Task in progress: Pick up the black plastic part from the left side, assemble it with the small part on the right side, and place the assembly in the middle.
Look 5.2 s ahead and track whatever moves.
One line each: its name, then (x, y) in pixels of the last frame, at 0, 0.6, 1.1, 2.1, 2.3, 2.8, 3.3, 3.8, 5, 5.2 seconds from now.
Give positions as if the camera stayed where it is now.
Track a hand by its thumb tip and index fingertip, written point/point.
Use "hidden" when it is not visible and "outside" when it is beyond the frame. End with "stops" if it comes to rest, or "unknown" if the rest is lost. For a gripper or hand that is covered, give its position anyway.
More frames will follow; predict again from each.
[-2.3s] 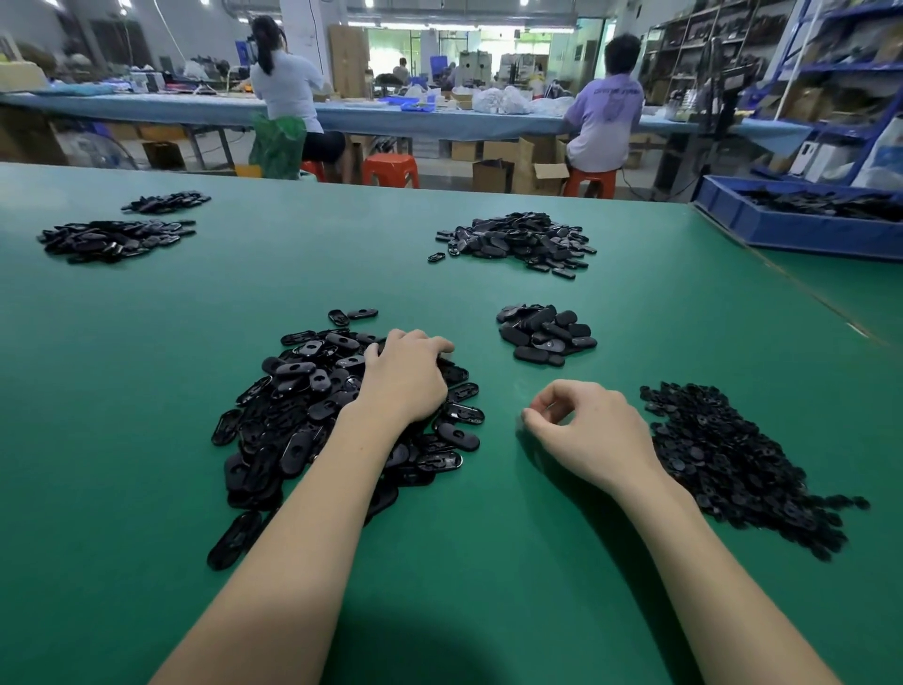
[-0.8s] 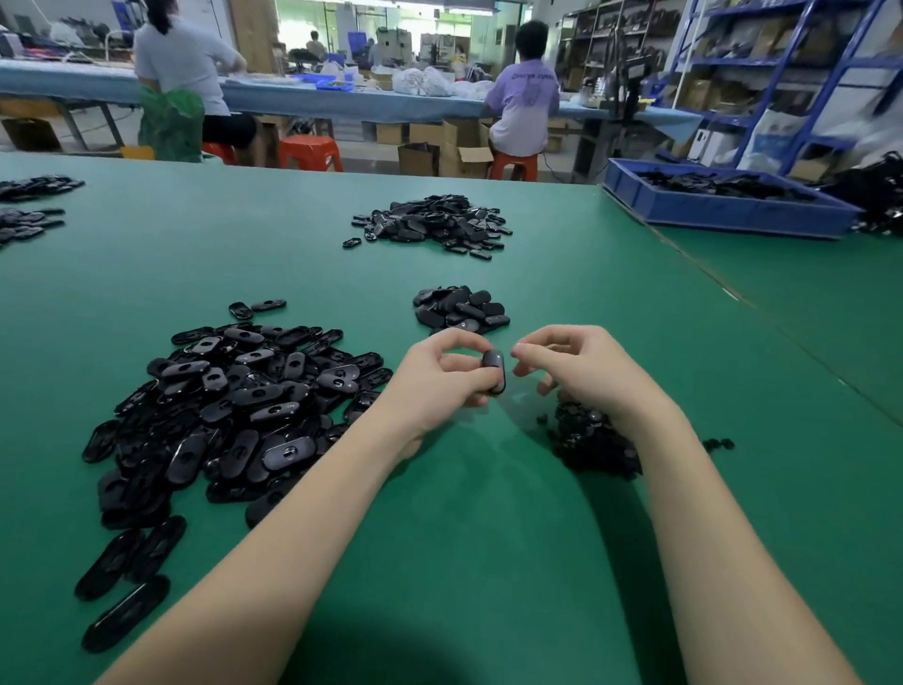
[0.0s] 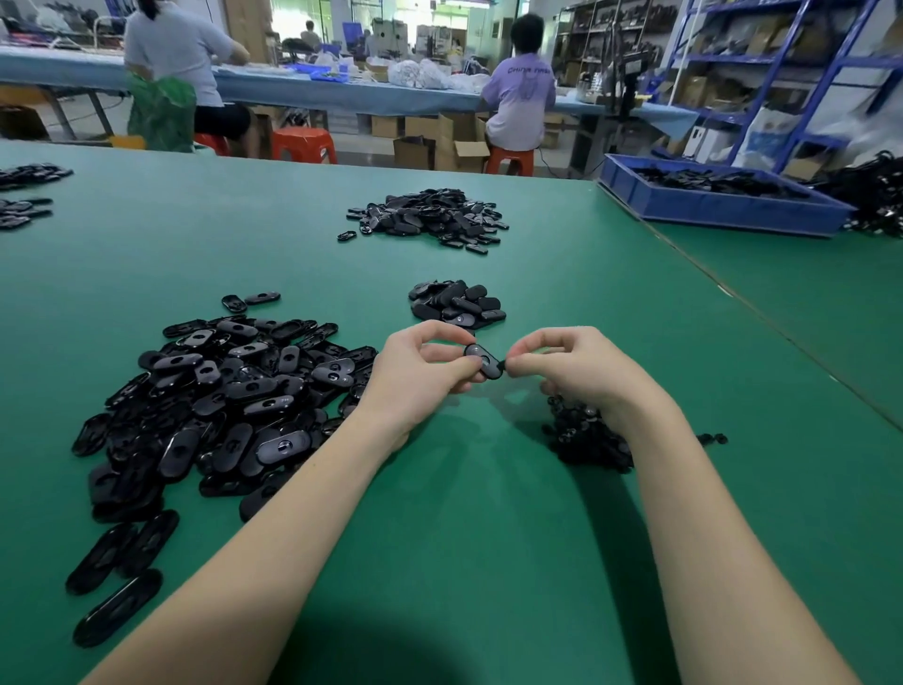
black oval plastic plate: (483, 362) (484, 349) (485, 349) (471, 349) (470, 350) (466, 353) (461, 341) hidden hidden hidden
left hand: (478, 363)/(473, 346) (474, 358)/(469, 342) (484, 355)/(481, 338) (473, 360)/(472, 347) (472, 360)/(470, 347) (468, 363)/(465, 350) (457, 352)/(456, 338) (452, 290)/(455, 277) (302, 318)/(332, 321) (289, 328)/(320, 329)
right hand: (505, 368)/(509, 366) (505, 353)/(507, 352) (494, 354)/(498, 351) (481, 355)/(492, 356) (480, 357)/(491, 359) (473, 361)/(488, 363) (483, 342)/(491, 338) (479, 348)/(483, 349) (445, 374)/(457, 374) (445, 376)/(455, 376)

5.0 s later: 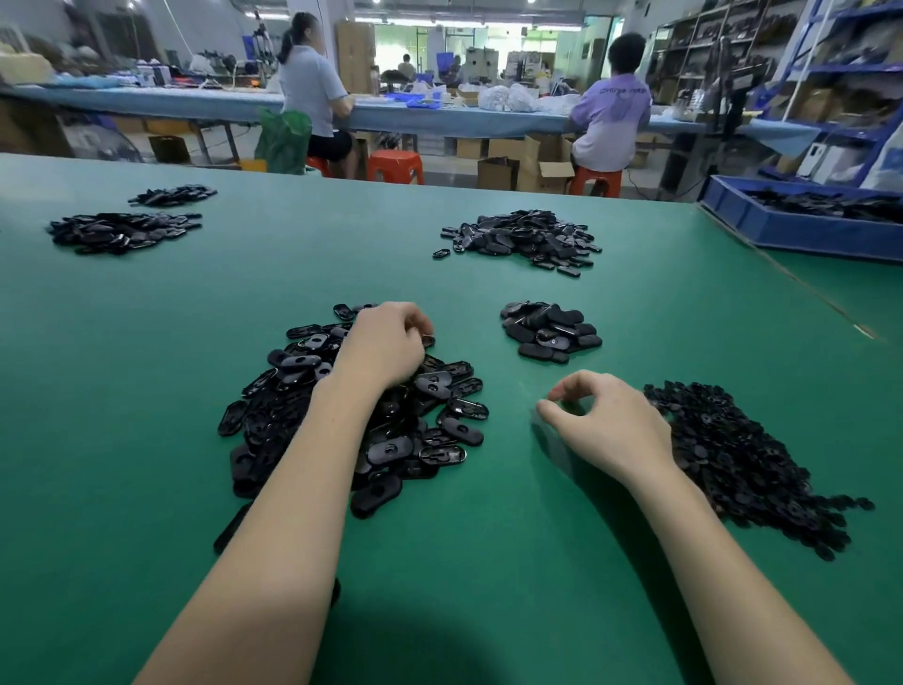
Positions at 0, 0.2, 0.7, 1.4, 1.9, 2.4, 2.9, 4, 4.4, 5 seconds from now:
left hand: (407, 331)/(433, 335) (394, 339)/(420, 342) (416, 339)/(421, 339) (503, 334)/(506, 313) (565, 388)/(585, 375) (574, 405)/(578, 371) (569, 394)/(573, 359) (574, 397)/(585, 371) (577, 397)/(586, 375) (579, 394)/(592, 380)
right hand: (541, 397)/(552, 398) (540, 399)/(550, 400) (537, 400)/(547, 402) (550, 396)/(556, 400) (633, 380)/(629, 404) (655, 428)/(650, 421) (655, 422)/(647, 419) (604, 379)/(605, 381) (599, 382)/(599, 382) (592, 392)/(606, 386)

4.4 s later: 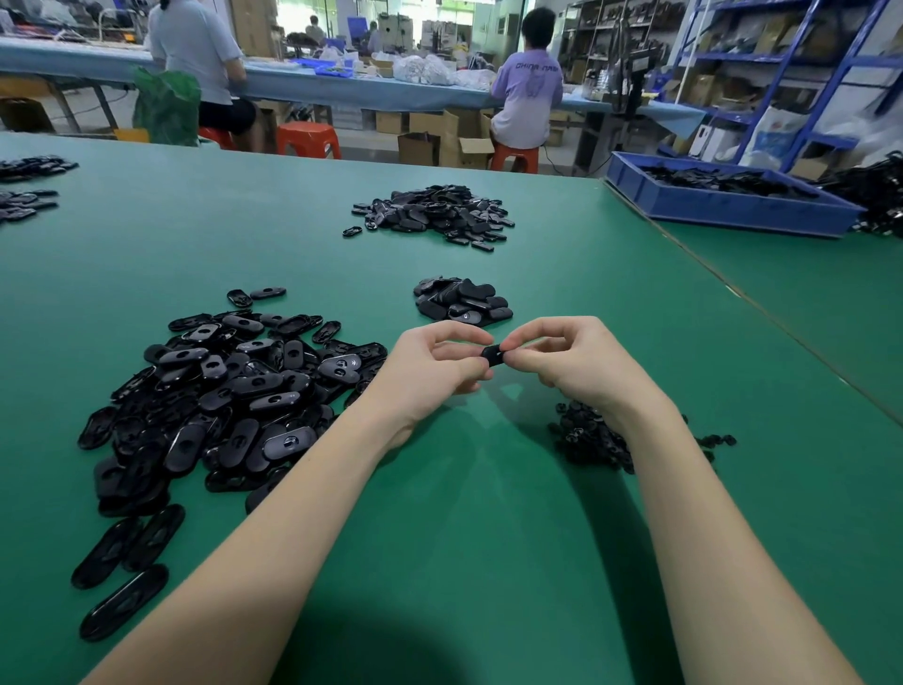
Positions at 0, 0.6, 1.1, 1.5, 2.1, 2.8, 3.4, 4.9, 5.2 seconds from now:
black oval plastic plate: (492, 354) (498, 357) (488, 356) (486, 354) (483, 349) (466, 328) (453, 287) hidden hidden
left hand: (484, 369)/(492, 347) (486, 366)/(497, 351) (486, 375)/(492, 359) (483, 369)/(486, 356) (481, 362)/(483, 348) (459, 339)/(461, 324) (455, 293)/(453, 280) (293, 340)/(289, 322) (285, 350)/(305, 322)
right hand: (504, 352)/(503, 352) (498, 363)/(510, 355) (488, 364)/(504, 363) (492, 364)/(506, 361) (489, 361)/(503, 359) (498, 350)/(501, 357) (495, 356)/(498, 363) (459, 384)/(462, 389) (460, 383)/(462, 390)

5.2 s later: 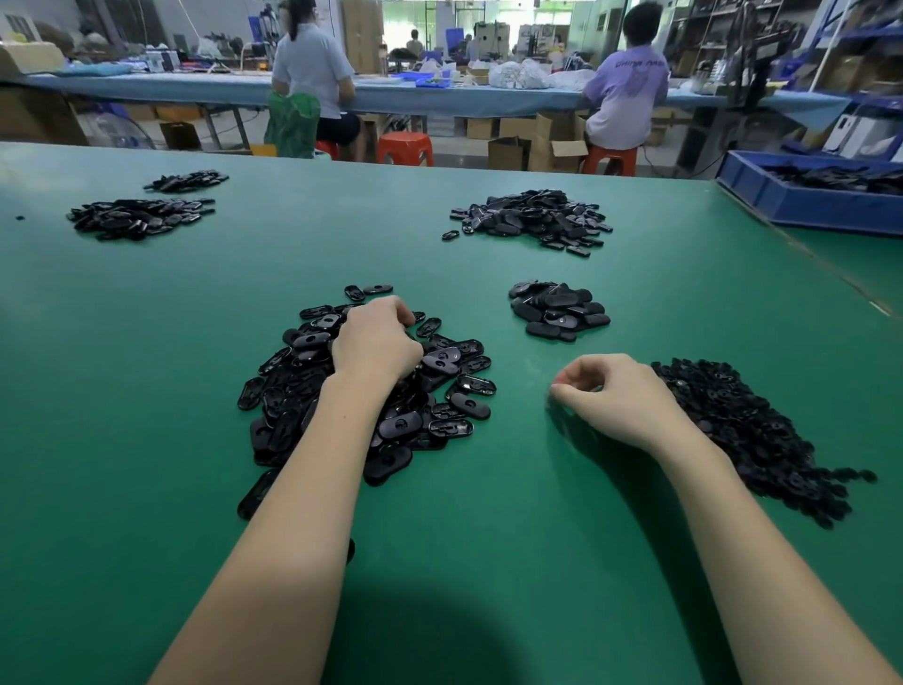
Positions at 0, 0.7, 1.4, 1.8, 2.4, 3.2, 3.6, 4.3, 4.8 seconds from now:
black oval plastic plate: hidden (533, 344) (589, 373) (581, 364) (584, 363) (591, 357) (589, 357) (583, 348) (583, 352)
left hand: (396, 341)/(413, 317) (531, 328)/(537, 324) (580, 378)/(587, 358) (574, 378)/(579, 355) (575, 373)/(584, 352) (586, 366)/(597, 348) (585, 360)/(597, 343) (583, 359)/(587, 337) (582, 358)/(585, 337)
right hand: (555, 385)/(557, 392) (566, 374)/(567, 382) (681, 394)/(656, 381) (679, 396)/(663, 393) (603, 370)/(597, 368) (590, 366)/(606, 357) (591, 363)/(607, 357) (586, 360)/(605, 355) (588, 351)/(603, 345)

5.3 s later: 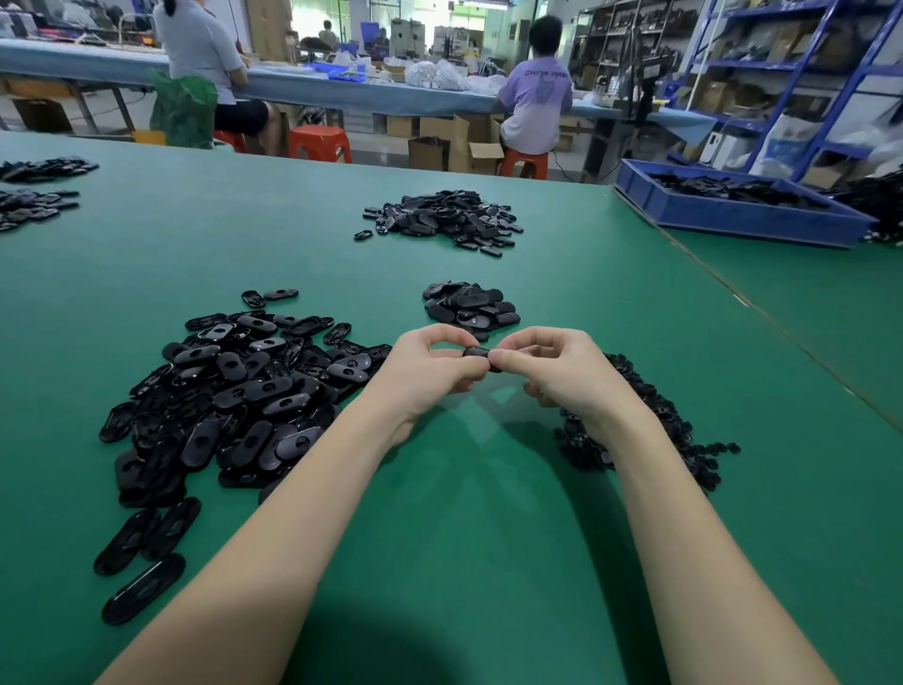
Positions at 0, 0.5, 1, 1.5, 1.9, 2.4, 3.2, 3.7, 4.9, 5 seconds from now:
black oval plastic plate: (480, 354) (485, 360) (484, 358) (484, 351) (476, 314) (457, 288) hidden hidden hidden hidden
black oval plastic plate: hidden hidden hidden hidden hidden hidden (388, 392) (393, 380) (492, 370) (490, 365)
left hand: (484, 371)/(478, 350) (483, 380)/(475, 359) (486, 373)/(483, 358) (486, 362)/(483, 349) (479, 317)/(471, 309) (475, 281)/(459, 280) (366, 366)/(385, 370) (385, 381)/(387, 374) (476, 373)/(495, 359) (480, 371)/(490, 355)
right hand: (489, 353)/(498, 358) (492, 366)/(497, 364) (491, 365)/(504, 367) (490, 359)/(505, 359) (508, 340)/(512, 344) (498, 357)/(500, 365) (476, 384)/(479, 389) (476, 384)/(477, 391) (556, 433)/(554, 426) (553, 427)/(552, 423)

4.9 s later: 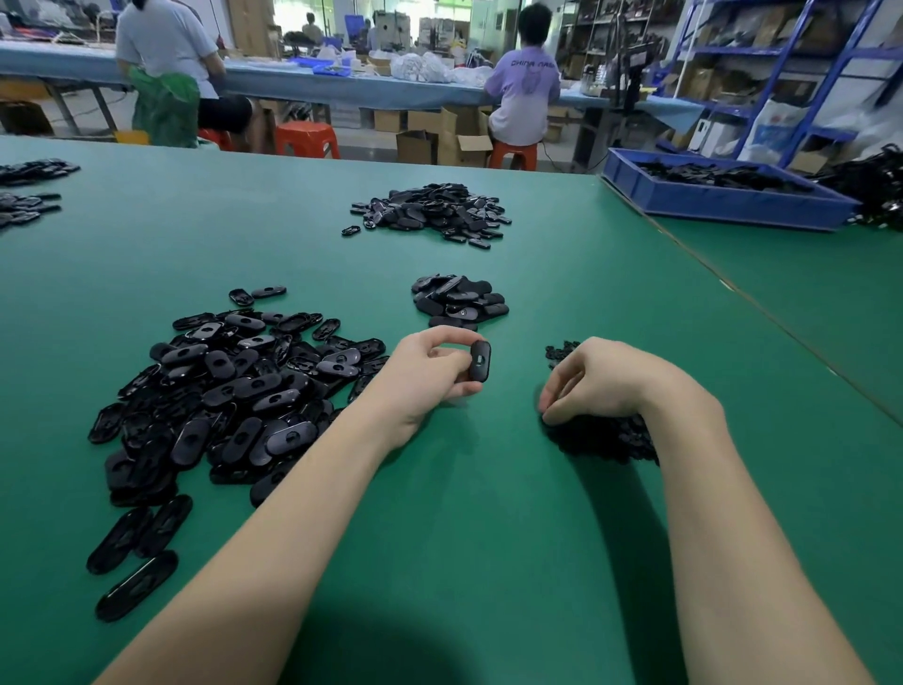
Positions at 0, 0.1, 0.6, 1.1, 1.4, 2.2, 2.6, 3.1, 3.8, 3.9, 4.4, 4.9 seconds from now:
black oval plastic plate: (480, 360) (477, 356) (482, 351) (485, 344) (487, 342) (481, 345) (480, 350) (476, 350) (475, 334) (466, 301) (462, 281) hidden
left hand: (465, 364)/(483, 349) (468, 361)/(478, 346) (474, 353)/(480, 328) (481, 350)/(479, 338) (478, 353)/(482, 339) (481, 358)/(487, 342) (481, 364)/(485, 351) (474, 363)/(475, 352) (467, 344)/(465, 328) (463, 312)/(457, 299) (465, 282)/(459, 272) (448, 295)/(445, 299)
right hand: (545, 420)/(542, 413) (541, 415)/(541, 411) (501, 349)/(503, 345) (495, 345)/(500, 346) (497, 339)/(502, 339) (480, 353)/(499, 353) (486, 360)/(500, 356) (485, 362)/(496, 363) (485, 338)/(487, 344) (481, 341)/(482, 347) (472, 361)/(470, 368) (468, 368)/(470, 372)

